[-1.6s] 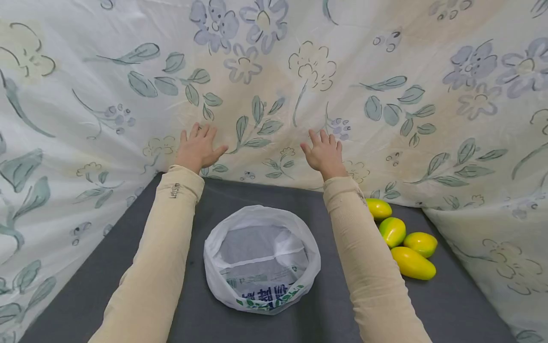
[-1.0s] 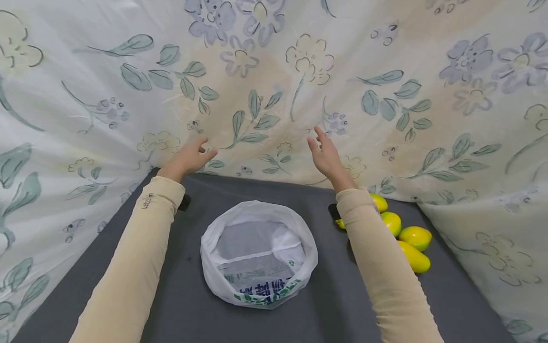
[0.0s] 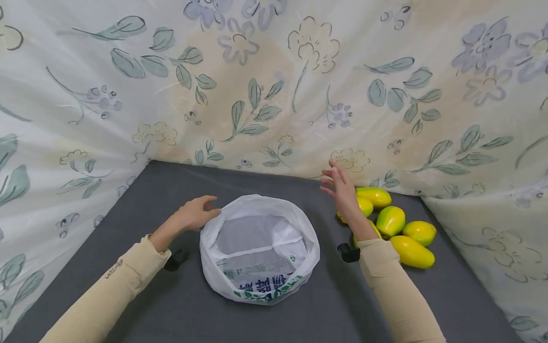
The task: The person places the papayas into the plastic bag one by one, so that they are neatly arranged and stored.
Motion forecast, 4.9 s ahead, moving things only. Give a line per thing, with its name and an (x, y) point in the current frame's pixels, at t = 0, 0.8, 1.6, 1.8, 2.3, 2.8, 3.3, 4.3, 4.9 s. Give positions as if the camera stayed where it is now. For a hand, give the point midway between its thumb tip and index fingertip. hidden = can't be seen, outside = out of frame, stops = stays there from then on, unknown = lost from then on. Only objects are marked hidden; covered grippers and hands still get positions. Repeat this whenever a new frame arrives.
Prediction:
yellow-green papaya: (412, 252) (412, 252) (412, 252) (412, 252) (412, 252) (412, 252) (410, 250) (418, 253) (420, 237)
left hand: (219, 204) (218, 218) (219, 210) stops
right hand: (334, 164) (365, 193) (419, 226) (433, 232) (459, 252) (443, 251) (432, 244) (438, 245) (440, 236)

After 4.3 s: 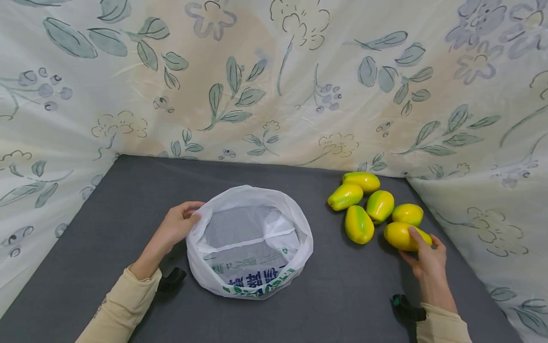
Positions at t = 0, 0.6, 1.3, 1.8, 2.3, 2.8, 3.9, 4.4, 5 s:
yellow-green papaya: (407, 237) (408, 221) (366, 201) (325, 192) (285, 198) (262, 210) (245, 211) stops
left hand: (202, 210) (202, 210) (204, 211) (206, 211) (210, 213) stops
right hand: (427, 229) (428, 220) (383, 192) (341, 181) (295, 188) (271, 198) (262, 202) stops

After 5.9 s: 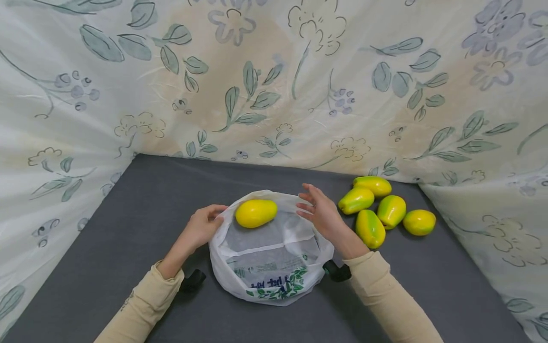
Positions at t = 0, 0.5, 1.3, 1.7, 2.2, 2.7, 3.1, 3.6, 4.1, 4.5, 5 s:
yellow-green papaya: (370, 229) (370, 229) (370, 229) (370, 229) (370, 229) (370, 229) (370, 229) (370, 230) (372, 230) (369, 222) (350, 214)
right hand: (308, 186) (342, 181) (390, 191) (404, 199) (400, 217) (386, 222) (382, 221) (381, 222) (383, 223) (382, 216) (363, 207)

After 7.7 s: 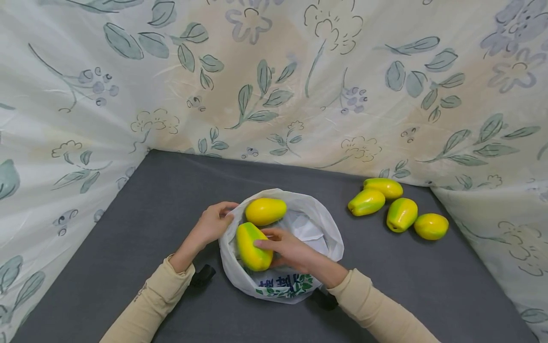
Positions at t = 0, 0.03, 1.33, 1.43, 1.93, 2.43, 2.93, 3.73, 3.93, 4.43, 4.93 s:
right hand: (257, 239) (256, 239) (255, 244) (255, 243) (261, 237) (284, 224) (310, 210) (355, 200) (365, 197) (383, 202) (384, 202)

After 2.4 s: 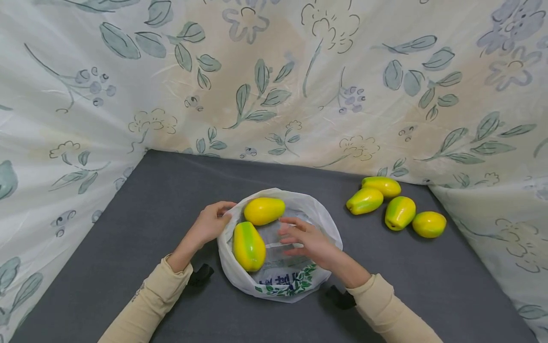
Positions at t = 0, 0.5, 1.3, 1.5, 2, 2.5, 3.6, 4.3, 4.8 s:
yellow-green papaya: (365, 200) (365, 200) (365, 200) (365, 200) (365, 200) (365, 200) (365, 201) (356, 192) (346, 191)
right hand: (283, 224) (309, 210) (353, 199) (363, 196) (381, 201) (382, 201) (378, 199) (369, 188) (358, 186)

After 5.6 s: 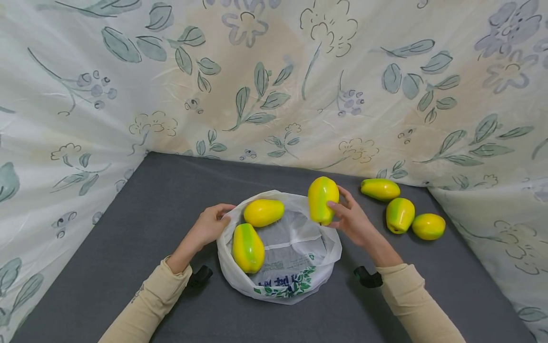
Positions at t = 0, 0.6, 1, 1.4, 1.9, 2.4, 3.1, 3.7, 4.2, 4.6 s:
yellow-green papaya: (323, 200) (305, 214) (296, 227) (289, 241) (287, 254) (284, 263) (282, 273) (279, 276) stops
right hand: (334, 194) (313, 207) (303, 219) (294, 232) (289, 243) (286, 252) (284, 263) (276, 263) (279, 258) (291, 244)

